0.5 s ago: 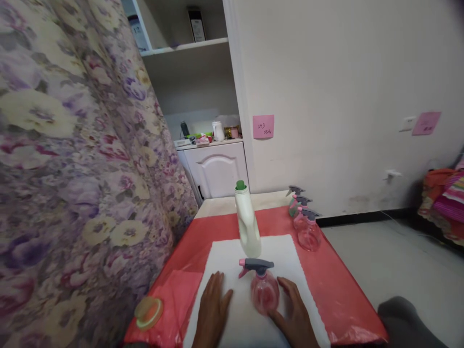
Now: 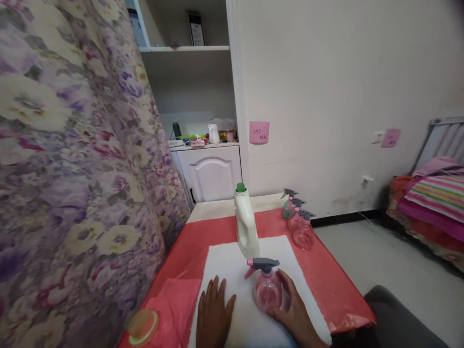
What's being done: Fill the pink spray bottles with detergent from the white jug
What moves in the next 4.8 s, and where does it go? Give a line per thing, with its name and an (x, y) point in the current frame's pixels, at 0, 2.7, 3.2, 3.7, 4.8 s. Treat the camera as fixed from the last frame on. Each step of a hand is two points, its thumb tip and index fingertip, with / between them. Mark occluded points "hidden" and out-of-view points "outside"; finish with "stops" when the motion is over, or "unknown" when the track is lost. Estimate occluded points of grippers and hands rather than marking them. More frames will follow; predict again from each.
pink spray bottle with grey trigger head: (268, 288) (312, 249) stops
right hand: (270, 308)/(278, 273) (313, 260)/(318, 241) (317, 261)/(325, 244) (319, 272)/(320, 264) (296, 297)/(291, 290)

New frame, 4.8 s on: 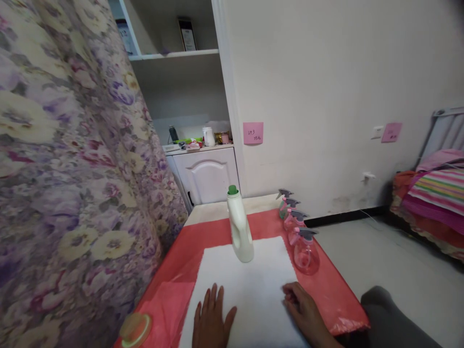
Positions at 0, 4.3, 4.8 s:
right hand: (287, 300)/(283, 293) (287, 299)/(282, 292) (289, 297)/(286, 281)

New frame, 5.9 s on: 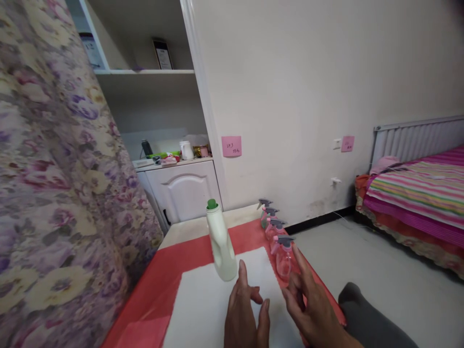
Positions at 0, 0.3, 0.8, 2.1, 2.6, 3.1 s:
white detergent jug with green spout: (221, 243) (221, 243) (221, 243) (223, 239) (217, 236) (216, 256)
left hand: (259, 298)/(240, 267) (258, 292)/(240, 260) (257, 289)/(239, 258) (230, 251)/(225, 245) (222, 244)/(218, 236) (221, 270)/(218, 264)
right hand: (288, 289)/(296, 248) (289, 280)/(295, 241) (288, 277)/(294, 239) unknown

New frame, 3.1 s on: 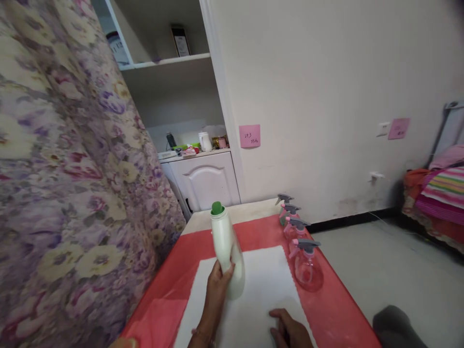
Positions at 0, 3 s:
pink spray bottle with grey trigger head: (308, 268) (281, 303)
left hand: (233, 266)/(231, 258) (278, 312)/(269, 295)
right hand: (271, 329)/(270, 319) (278, 313)/(278, 289)

